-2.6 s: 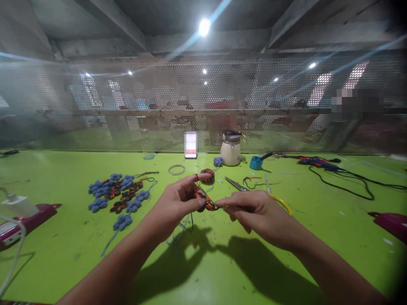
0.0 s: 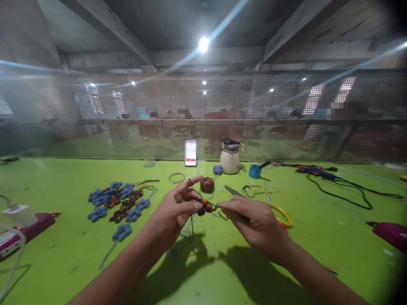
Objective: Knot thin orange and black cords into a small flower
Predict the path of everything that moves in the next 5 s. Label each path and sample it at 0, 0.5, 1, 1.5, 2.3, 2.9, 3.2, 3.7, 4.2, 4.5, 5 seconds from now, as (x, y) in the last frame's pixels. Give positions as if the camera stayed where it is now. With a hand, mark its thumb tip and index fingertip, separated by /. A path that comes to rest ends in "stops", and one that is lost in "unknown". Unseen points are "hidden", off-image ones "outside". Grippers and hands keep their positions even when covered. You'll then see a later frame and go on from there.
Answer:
orange and black cord flower: (205, 208) (207, 207) (208, 212) (208, 216) (209, 232) (204, 230) (205, 234) (206, 246) (208, 248) (210, 228) (214, 222)
crochet hook: (231, 213) (224, 208) (222, 207) (222, 217) (223, 227) (222, 223) (223, 226) (235, 230) (236, 239) (224, 220) (232, 222)
left hand: (205, 204)/(203, 177) (208, 208)/(210, 188) (210, 203)/(213, 190) (216, 211)/(205, 175) (222, 233)/(214, 186) (216, 231)/(212, 184) (215, 237)/(209, 183) (216, 253)/(216, 186) (217, 257)/(224, 193) (221, 238)/(219, 190) (218, 222)/(217, 189)
right hand: (226, 212)/(216, 208) (223, 212)/(216, 209) (224, 214)/(212, 205) (218, 216)/(209, 207) (221, 226)/(212, 218) (221, 225)/(213, 217) (224, 227)/(217, 223) (232, 234)/(231, 240) (240, 240)/(240, 246) (221, 223)/(220, 228) (223, 217)/(215, 214)

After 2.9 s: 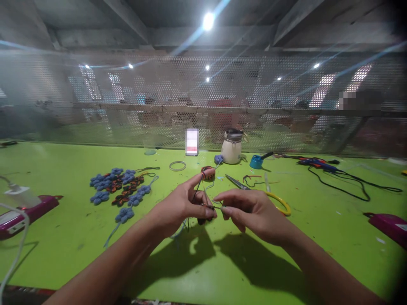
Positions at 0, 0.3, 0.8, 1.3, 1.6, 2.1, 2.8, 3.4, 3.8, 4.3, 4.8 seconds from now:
orange and black cord flower: (205, 215) (206, 219) (207, 230) (209, 232) (211, 214) (215, 208) (214, 200) (214, 201) (213, 203) (213, 205) (208, 205)
crochet hook: (223, 209) (224, 212) (237, 216) (237, 224) (225, 206) (233, 208) (232, 210) (230, 207) (225, 200) (221, 199) (235, 200)
left hand: (218, 216)/(214, 172) (217, 222)/(211, 171) (218, 236)/(218, 174) (218, 240)/(226, 181) (222, 223)/(221, 177) (219, 208)/(219, 177) (211, 199)/(224, 180) (216, 195)/(212, 173) (217, 198)/(210, 168) (217, 200)/(208, 167) (212, 201)/(209, 166)
right hand: (222, 211)/(214, 203) (225, 213)/(218, 209) (234, 220)/(232, 225) (241, 225)/(241, 231) (222, 209)/(221, 214) (224, 203)/(216, 201) (219, 198)/(213, 197) (222, 194)/(215, 189) (221, 199)/(214, 192) (220, 200)/(215, 197) (232, 202)/(225, 201)

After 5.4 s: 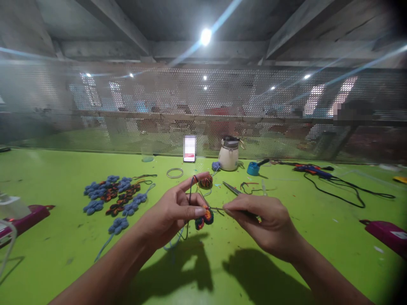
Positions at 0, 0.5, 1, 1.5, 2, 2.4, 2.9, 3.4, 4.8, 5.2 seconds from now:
orange and black cord flower: (205, 218) (209, 220) (211, 215) (210, 212) (206, 212) (210, 213) (202, 210) (211, 220) (198, 209) (207, 217)
crochet hook: (233, 212) (223, 211) (221, 211) (223, 204) (223, 211) (227, 220) (231, 206) (221, 211) (226, 208) (231, 215)
left hand: (209, 213)/(208, 175) (212, 213)/(216, 188) (214, 212)/(216, 178) (211, 205)/(211, 176) (210, 208)/(218, 190) (214, 210)/(224, 188) (203, 205)/(207, 184) (215, 215)/(201, 167) (200, 206)/(202, 166) (213, 213)/(218, 184)
right hand: (231, 214)/(225, 214) (224, 213)/(221, 218) (218, 208)/(219, 216) (222, 206)/(221, 209) (225, 213)/(223, 216) (218, 204)/(219, 212) (228, 209)/(226, 211) (217, 209)/(221, 217) (227, 211)/(225, 214) (225, 204)/(225, 210)

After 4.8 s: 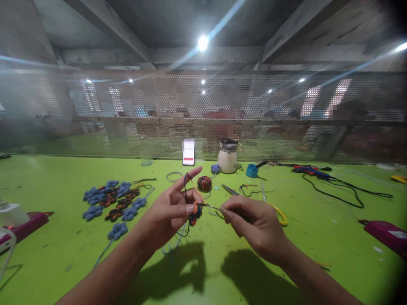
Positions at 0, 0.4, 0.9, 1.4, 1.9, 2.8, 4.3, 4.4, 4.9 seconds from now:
orange and black cord flower: (196, 213) (205, 221) (210, 225) (210, 221) (210, 221) (208, 219) (205, 216) (204, 215) (208, 208)
crochet hook: (224, 211) (229, 218) (223, 216) (220, 208) (220, 207) (221, 209) (218, 215) (218, 215) (227, 215)
left hand: (198, 209)/(199, 170) (211, 216)/(216, 187) (215, 220)/(218, 186) (214, 217)/(213, 185) (215, 217)/(211, 182) (213, 215)/(211, 186) (208, 212)/(211, 192) (209, 211)/(211, 191) (207, 209)/(218, 188)
right hand: (225, 213)/(223, 217) (223, 207)/(223, 213) (217, 212)/(210, 203) (221, 209)/(212, 204) (220, 211)/(212, 206) (225, 213)/(215, 208) (229, 217)/(212, 213) (229, 216)/(212, 213) (218, 204)/(211, 198)

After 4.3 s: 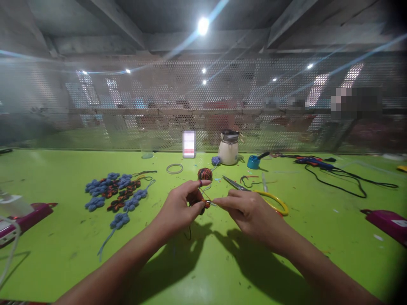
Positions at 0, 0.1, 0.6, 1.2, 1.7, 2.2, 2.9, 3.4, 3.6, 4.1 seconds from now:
orange and black cord flower: (204, 206) (203, 206) (207, 198) (206, 209) (204, 209) (205, 207) (207, 200) (202, 202) (199, 202) (203, 207)
crochet hook: (218, 205) (218, 205) (226, 205) (219, 194) (224, 206) (217, 205) (222, 211) (214, 199) (211, 198) (216, 198)
left hand: (208, 202)/(211, 183) (208, 202)/(210, 182) (206, 199)/(217, 179) (208, 205)/(214, 183) (208, 204)/(213, 188) (210, 204)/(214, 191) (210, 200)/(208, 179) (208, 200)/(209, 182) (204, 198)/(206, 193) (209, 203)/(210, 179)
right hand: (229, 207)/(211, 203) (229, 206)/(211, 203) (217, 194)/(210, 189) (223, 201)/(213, 192) (229, 206)/(213, 206) (230, 208)/(212, 204) (213, 200)/(208, 199) (224, 204)/(209, 196) (226, 205)/(208, 199) (218, 203)/(208, 197)

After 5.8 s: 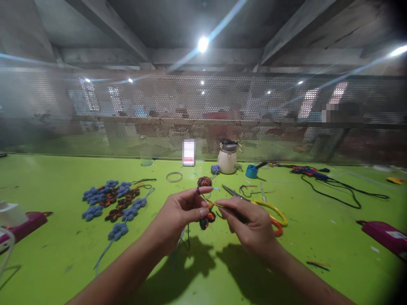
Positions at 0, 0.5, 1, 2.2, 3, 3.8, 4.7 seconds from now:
orange and black cord flower: (207, 219) (208, 218) (207, 217) (209, 223) (213, 214) (212, 218) (252, 209)
crochet hook: (230, 210) (219, 206) (220, 207) (221, 208) (228, 217) (229, 219) (275, 209)
left hand: (212, 210)/(212, 189) (212, 210)/(214, 189) (210, 210)/(212, 187) (214, 214)/(213, 190) (215, 209)/(201, 174) (216, 211)/(197, 181) (212, 205)/(211, 194)
right hand: (223, 211)/(215, 205) (219, 208)/(214, 206) (221, 211)/(215, 207) (222, 211)/(218, 213) (221, 205)/(214, 195) (222, 208)/(216, 204) (268, 206)/(266, 208)

